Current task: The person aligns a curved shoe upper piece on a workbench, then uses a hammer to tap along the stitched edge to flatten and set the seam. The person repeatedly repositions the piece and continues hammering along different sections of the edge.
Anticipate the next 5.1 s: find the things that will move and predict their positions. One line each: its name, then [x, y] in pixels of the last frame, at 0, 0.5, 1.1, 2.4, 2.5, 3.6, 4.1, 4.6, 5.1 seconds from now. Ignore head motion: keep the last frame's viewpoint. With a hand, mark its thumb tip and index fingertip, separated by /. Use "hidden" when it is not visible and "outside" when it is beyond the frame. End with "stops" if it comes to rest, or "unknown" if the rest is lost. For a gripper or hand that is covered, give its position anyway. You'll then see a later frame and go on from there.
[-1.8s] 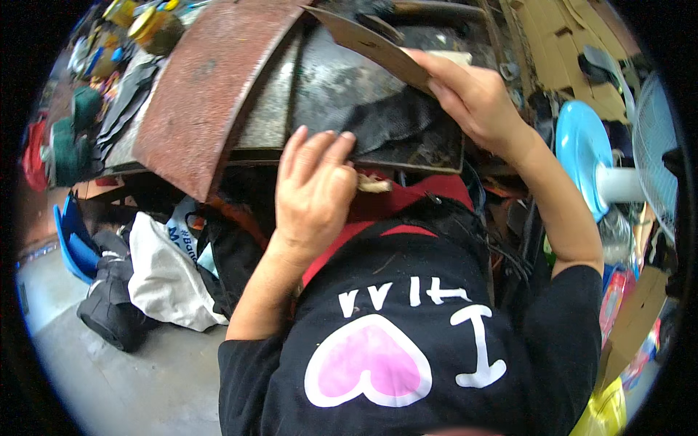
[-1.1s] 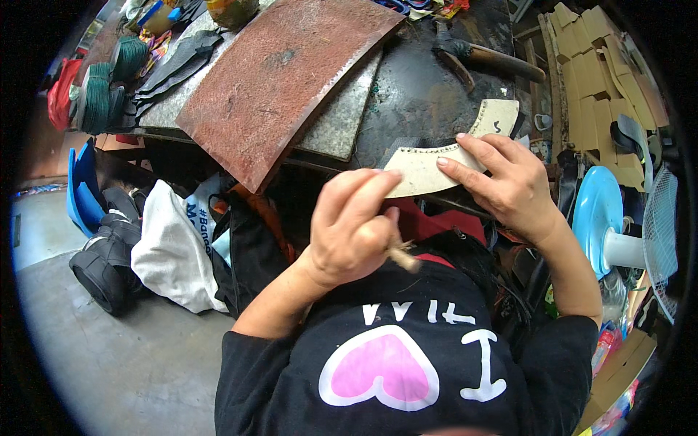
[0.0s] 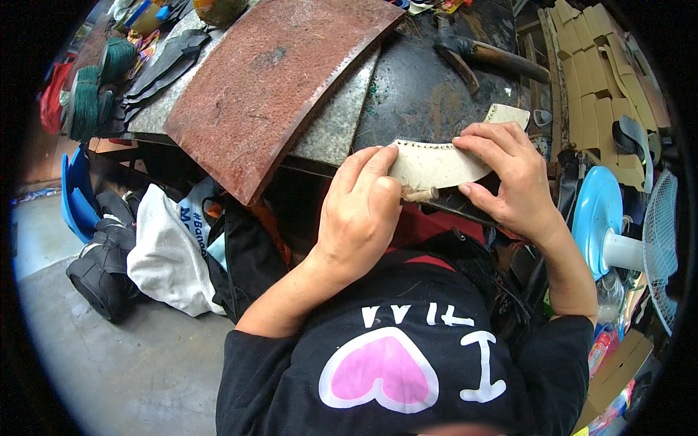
curved cream cardboard pattern marked 5: [460, 165] [460, 164] [469, 163] [484, 156] [485, 155] [480, 160] [476, 162] [478, 161] [487, 162]
thin stick-like marking tool: [416, 194] [419, 188] [410, 176] [407, 243] [408, 240] [416, 218] [421, 222] [423, 217] [424, 213]
left hand: [398, 195]/[393, 185] [396, 191]/[394, 181] [405, 190]/[395, 172] [401, 207]/[380, 213] [398, 207]/[379, 214] [401, 202]/[387, 200] [399, 203]/[390, 196] stops
right hand: [469, 184]/[466, 142] [466, 183]/[466, 144] [511, 141]/[523, 112] [507, 140]/[504, 100] [510, 140]/[506, 100] [501, 153]/[494, 112] [493, 155]/[489, 116] [495, 154]/[492, 115] [488, 194]/[482, 120]

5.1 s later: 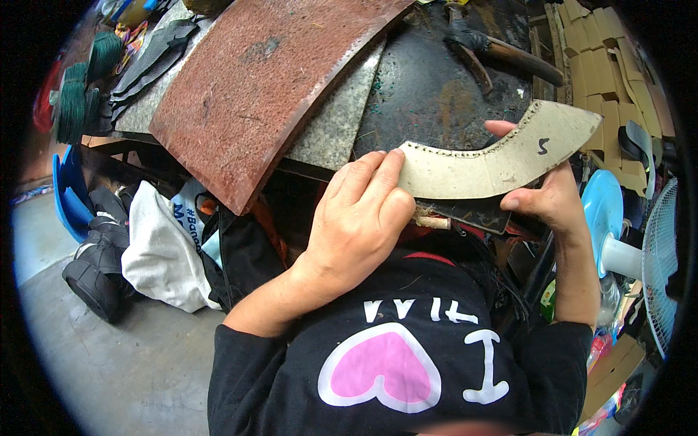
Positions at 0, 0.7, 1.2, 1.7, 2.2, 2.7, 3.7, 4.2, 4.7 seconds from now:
curved cream cardboard pattern marked 5: [496, 170] [494, 161] [489, 165] [493, 174] [489, 166] [487, 169] [481, 173] stops
thin stick-like marking tool: [428, 221] [424, 227] [423, 229] [426, 233] [427, 226] [451, 211] [444, 211] [440, 209] [453, 233]
left hand: [400, 209]/[394, 198] [401, 202]/[391, 198] [399, 212]/[390, 201] [401, 217]/[395, 204] [402, 214]/[396, 200] [420, 196]/[418, 188] [421, 195]/[421, 187] [420, 194]/[421, 185] [431, 213]/[429, 204]
right hand: [496, 204]/[492, 122] [471, 176]/[484, 134] [472, 176]/[478, 134] [477, 186]/[488, 156] [476, 179]/[479, 141] [493, 167]/[492, 130] [523, 135]/[527, 142] [520, 130]/[524, 136] [521, 129]/[536, 103]

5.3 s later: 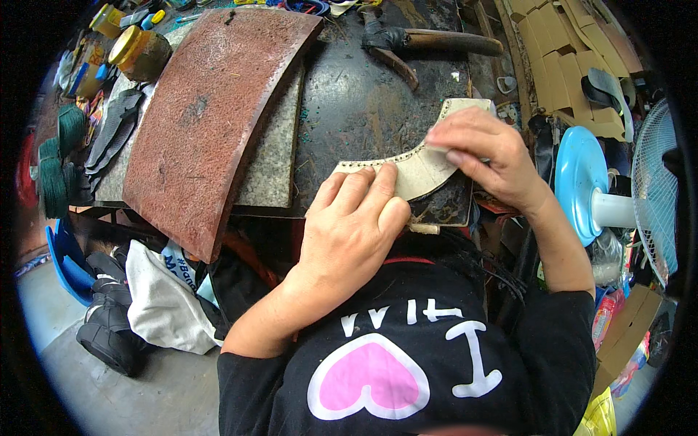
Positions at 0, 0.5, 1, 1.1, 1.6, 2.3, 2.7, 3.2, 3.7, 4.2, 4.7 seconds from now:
curved cream cardboard pattern marked 5: [425, 169] [432, 162] [434, 162] [434, 159] [422, 135] [412, 95] [418, 93] [420, 94] [420, 90] stops
thin stick-like marking tool: [420, 228] [427, 215] [425, 211] [427, 211] [426, 194] [422, 142] [433, 136] stops
left hand: [393, 219]/[388, 212] [399, 208]/[394, 201] [397, 205]/[393, 196] [398, 205]/[395, 196] [394, 186]/[389, 181] [394, 139]/[393, 127] [403, 131]/[402, 120] [403, 134]/[402, 120] [404, 131]/[402, 122] [404, 130]/[403, 121] [405, 131]/[407, 120]
right hand: [450, 157]/[438, 132] [446, 57]/[428, 26] [458, 78]/[462, 67] [462, 94]/[468, 85] [442, 69]/[456, 64] [433, 37]/[439, 29] [456, 33]/[460, 17] [443, 16]/[442, 11] [458, 22]/[454, 5] [430, 28]/[442, 12] [454, 39]/[471, 31]

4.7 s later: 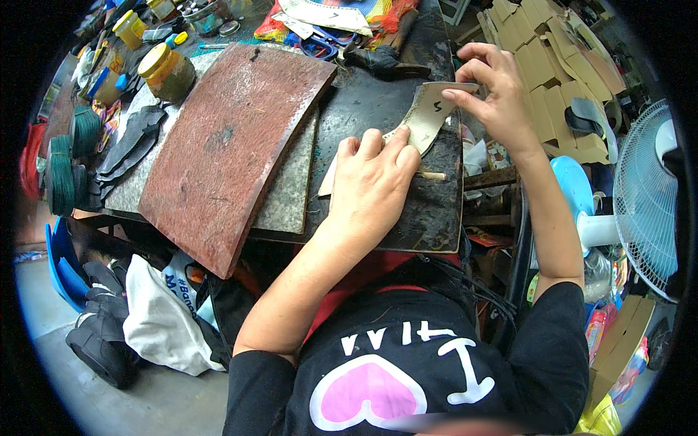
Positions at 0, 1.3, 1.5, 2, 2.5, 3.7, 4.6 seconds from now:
curved cream cardboard pattern marked 5: [417, 131] [419, 118] [420, 112] [423, 119] stops
thin stick-like marking tool: [428, 175] [432, 150] [435, 153] [432, 157] [432, 157] [435, 158] [437, 159]
left hand: [403, 170]/[405, 160] [413, 140]/[416, 125] [417, 136]/[416, 128] [421, 140]/[414, 128] [422, 141]/[414, 129] [421, 140]/[420, 129] [425, 140]/[421, 131]
right hand: [447, 87]/[461, 79] [438, 96]/[433, 86] [453, 85]/[441, 72] [443, 80]/[443, 74] [443, 81]/[442, 80] [436, 93]/[435, 83] [428, 90]/[434, 83]

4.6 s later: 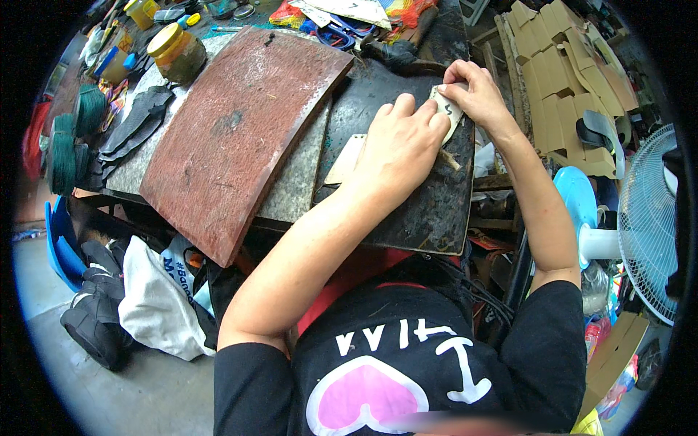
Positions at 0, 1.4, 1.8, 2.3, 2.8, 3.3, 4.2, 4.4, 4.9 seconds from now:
curved cream cardboard pattern marked 5: [438, 118] [408, 153] [421, 159] [421, 162] [430, 151] [427, 165] [432, 144] [427, 155] [430, 166]
black leather shoe upper piece: hidden hidden [391, 193] [388, 198] [385, 178] [388, 177] [392, 174] [391, 191] [375, 187]
thin stick-like marking tool: [448, 159] [380, 236] [379, 250] [376, 245] [377, 242] [374, 245] [387, 241] [385, 238] [385, 219]
left hand: [437, 139]/[434, 129] [380, 193]/[360, 188] [357, 219]/[357, 197] [355, 223]/[352, 214] [353, 219]/[352, 215] [360, 220]/[350, 213] [363, 220]/[371, 200] [361, 217]/[367, 193] [368, 200]/[354, 201]
right hand: [442, 88]/[449, 82] [414, 176]/[394, 127] [424, 185]/[402, 139] [427, 190]/[402, 142] [443, 179]/[414, 130] [434, 188]/[406, 150] [447, 174]/[414, 125] [442, 180]/[410, 131] [442, 191]/[410, 148]

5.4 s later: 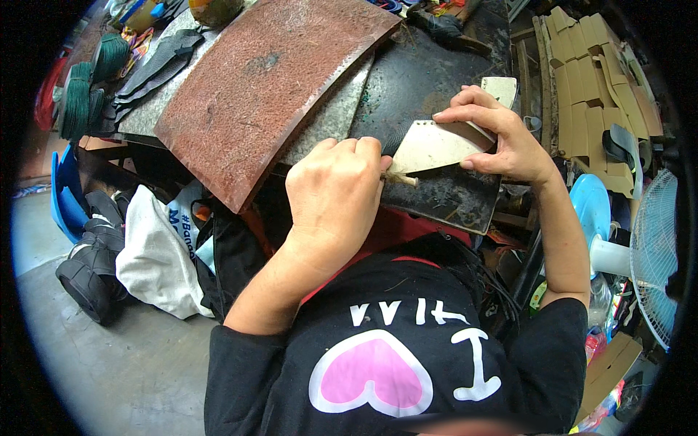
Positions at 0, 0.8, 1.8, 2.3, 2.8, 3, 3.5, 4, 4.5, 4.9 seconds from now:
curved cream cardboard pattern marked 5: [458, 142] [452, 138] [444, 138] [442, 141] [443, 146] [447, 144] [472, 152] [455, 162] [444, 172] [436, 182]
black leather shoe upper piece: [393, 145] hidden hidden hidden hidden [420, 114] [443, 128] [439, 136] [437, 142] [422, 151]
thin stick-like marking tool: [398, 178] [393, 185] [397, 189] [396, 192] [392, 192] [388, 175] [410, 120] [380, 104] stops
left hand: [380, 162]/[366, 163] [359, 169]/[359, 168] [381, 169]/[369, 158] [384, 169]/[368, 167] [383, 167]/[370, 159] [369, 147]/[364, 133] [407, 108]/[410, 71] [439, 161]/[440, 147] [422, 159]/[426, 155] [416, 167]/[409, 162]
right hand: [465, 166]/[439, 121] [454, 166]/[436, 116] [449, 165]/[431, 114] [448, 164]/[430, 116] [437, 135]/[436, 117] [442, 134]/[441, 116] [476, 145]/[475, 125] [456, 163]/[454, 133] [441, 162]/[441, 139] [430, 167]/[436, 154]

